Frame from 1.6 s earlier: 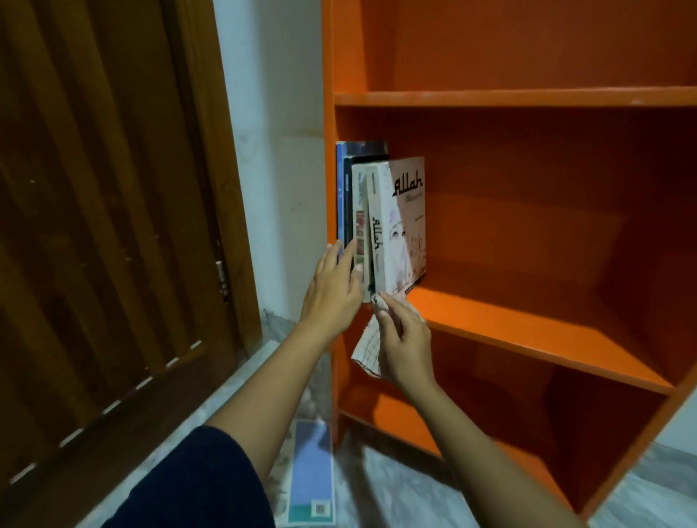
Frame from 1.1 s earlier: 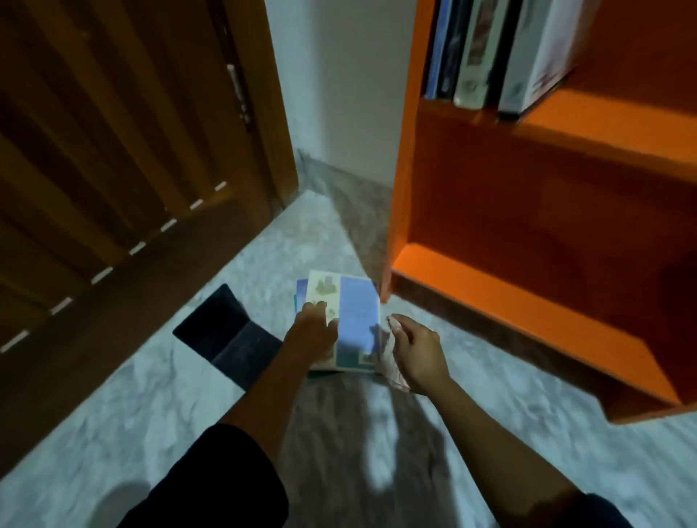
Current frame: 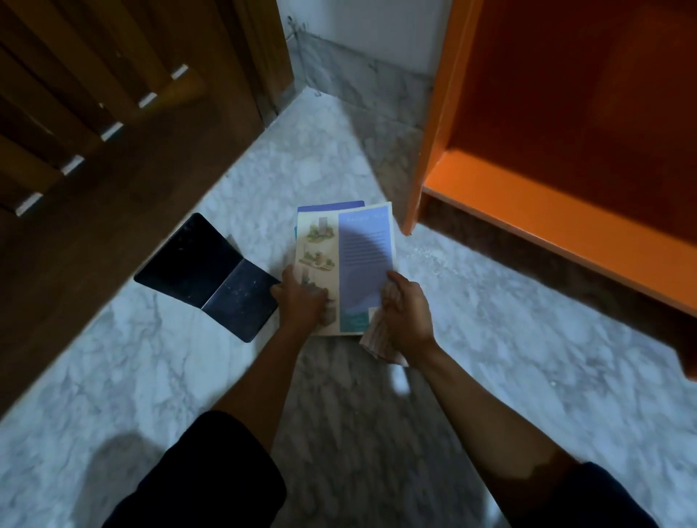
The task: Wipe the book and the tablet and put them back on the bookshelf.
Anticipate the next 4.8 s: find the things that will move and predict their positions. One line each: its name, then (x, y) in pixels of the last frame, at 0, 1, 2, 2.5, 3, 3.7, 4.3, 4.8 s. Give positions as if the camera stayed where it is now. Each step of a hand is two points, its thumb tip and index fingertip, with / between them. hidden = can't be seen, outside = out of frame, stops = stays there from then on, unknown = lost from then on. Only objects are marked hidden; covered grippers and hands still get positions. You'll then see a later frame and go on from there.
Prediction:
white checked cloth: (378, 335) (662, 428) hidden outside hidden outside outside outside

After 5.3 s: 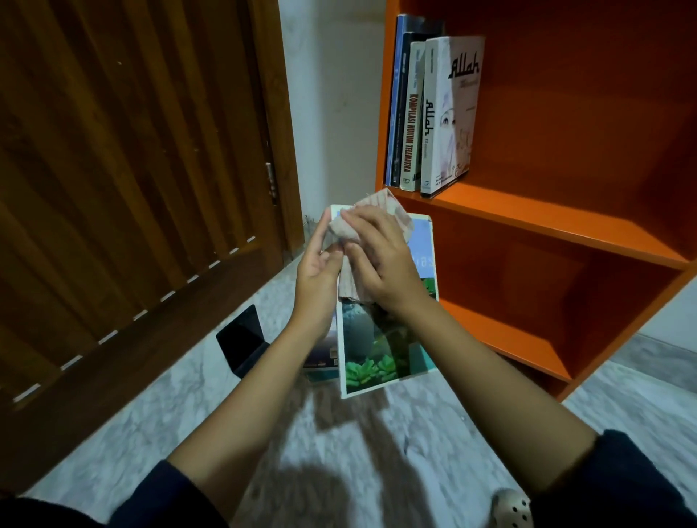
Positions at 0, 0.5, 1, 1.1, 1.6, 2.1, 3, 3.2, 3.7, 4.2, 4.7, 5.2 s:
white checked cloth: (368, 229) (417, 252) (401, 271) (396, 275) (391, 292) (488, 214) (463, 151) (459, 145) (452, 167) (428, 236) (364, 345) (360, 369)
thin lavender 'kolam hias' book: (383, 303) (384, 288) (365, 249) (367, 251) (352, 236) (444, 181) (450, 134) (452, 129) (456, 120) (457, 133) stops
left hand: (341, 248)/(332, 211) (362, 233)/(355, 201) (327, 198)/(315, 170) (333, 204)/(319, 174) (301, 203)/(284, 177) (418, 105)/(406, 68) (444, 95)/(427, 58) (446, 93)/(432, 58) (444, 101)/(438, 50) (416, 184)/(413, 163) (326, 335)/(321, 330) (316, 361)/(305, 350)
right hand: (348, 239)/(343, 211) (428, 236)/(425, 222) (410, 253)/(411, 235) (409, 251)/(410, 235) (374, 304)/(368, 274) (497, 179)/(506, 156) (479, 126)/(483, 104) (466, 132)/(470, 110) (465, 137)/(468, 120) (440, 206)/(439, 190) (368, 330)/(363, 330) (343, 350)/(340, 357)

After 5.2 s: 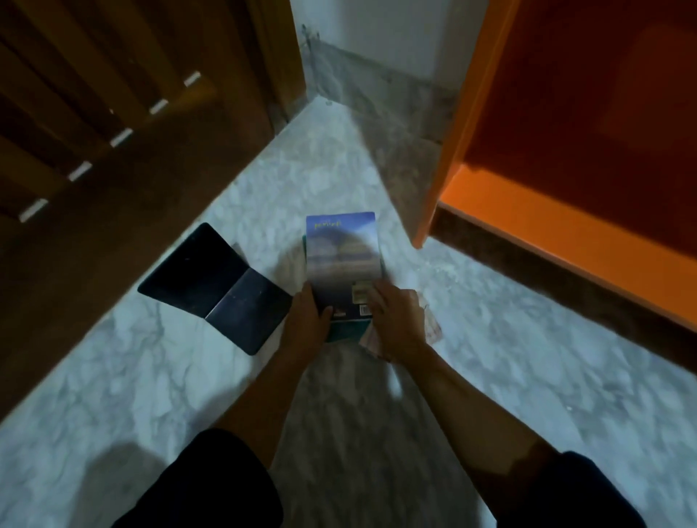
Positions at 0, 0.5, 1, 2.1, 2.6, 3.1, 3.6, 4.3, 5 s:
white checked cloth: (403, 327) (417, 332) (389, 330) hidden hidden hidden hidden hidden hidden
left hand: (329, 307)/(311, 285) (333, 310)/(309, 278) (333, 286)/(319, 241) unknown
right hand: (375, 294)/(369, 304) (374, 320)/(372, 303) (398, 303)/(392, 297) unknown

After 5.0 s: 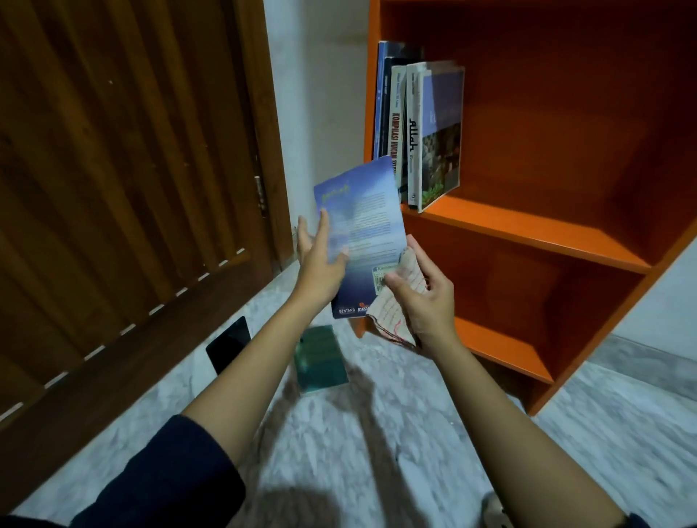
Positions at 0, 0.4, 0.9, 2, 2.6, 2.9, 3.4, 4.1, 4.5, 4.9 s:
white checked cloth: (395, 305) (378, 314) (380, 299) (389, 263) (403, 292) (396, 307) (450, 238) (452, 179) (440, 184) (431, 197)
blue 'Sang Pemimpi' paperback: (362, 237) (345, 246) (339, 260) (377, 277) (368, 251) (362, 244) (421, 199) (434, 157) (435, 157) (437, 148)
left hand: (346, 245)/(323, 208) (357, 225)/(319, 206) (296, 214)/(265, 195) (359, 221)/(345, 192) (339, 197)/(325, 177) (320, 194)/(311, 173) (393, 131)/(374, 98) (434, 119)/(415, 83) (434, 119)/(423, 87) (434, 118)/(426, 82)
right hand: (384, 274)/(408, 234) (386, 309)/(372, 263) (387, 272)/(405, 238) (396, 235)/(402, 216) (396, 277)/(399, 252) (392, 303)/(390, 278) (449, 198)/(462, 168) (453, 146)/(455, 129) (451, 157)/(452, 144) (439, 168)/(445, 149)

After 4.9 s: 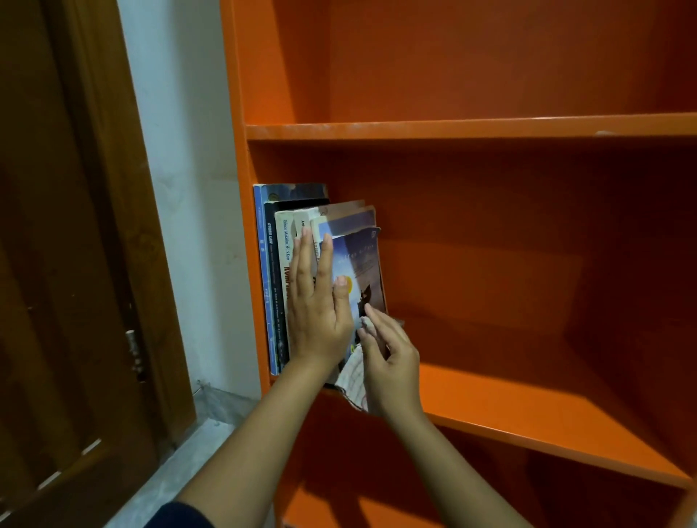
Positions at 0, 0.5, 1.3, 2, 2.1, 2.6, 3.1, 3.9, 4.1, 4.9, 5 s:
white checked cloth: (355, 372) (344, 448) outside outside outside outside outside outside (272, 498) outside outside
blue 'Sang Pemimpi' paperback: (357, 294) (352, 330) stops
left hand: (340, 271)/(322, 230) (313, 308)/(309, 254) outside outside outside outside outside/(184, 525) outside outside outside/(135, 512) outside/(133, 509)
right hand: (361, 329)/(365, 303) (346, 382)/(342, 354) outside outside outside outside outside/(337, 504) outside/(308, 505) (261, 491)/(276, 397) outside/(280, 456) outside/(308, 451)

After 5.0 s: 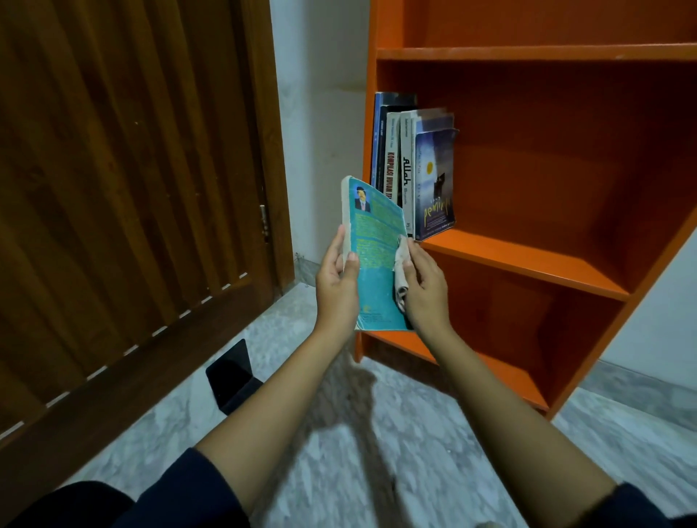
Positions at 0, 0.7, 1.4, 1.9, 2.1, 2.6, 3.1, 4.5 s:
white checked cloth: (402, 272) (407, 308) (372, 314) (375, 285) (378, 232) (381, 256) (375, 305) (460, 228)
teal 'Arbitrase Online' book: (376, 257) (375, 251) (337, 265) (361, 274) (368, 286) (361, 273) (341, 254) (439, 195)
left hand: (356, 256)/(345, 228) (341, 255)/(330, 229) (353, 250)/(303, 224) (336, 242)/(318, 208) (346, 240)/(336, 207) (338, 238)/(326, 209) (310, 221)/(297, 196) (424, 176)/(407, 141)
right hand: (407, 259)/(405, 236) (409, 288)/(423, 266) (373, 319)/(369, 280) (370, 274)/(380, 244) (357, 228)/(361, 191) (381, 243)/(384, 218) (373, 292)/(374, 269) (458, 203)/(472, 169)

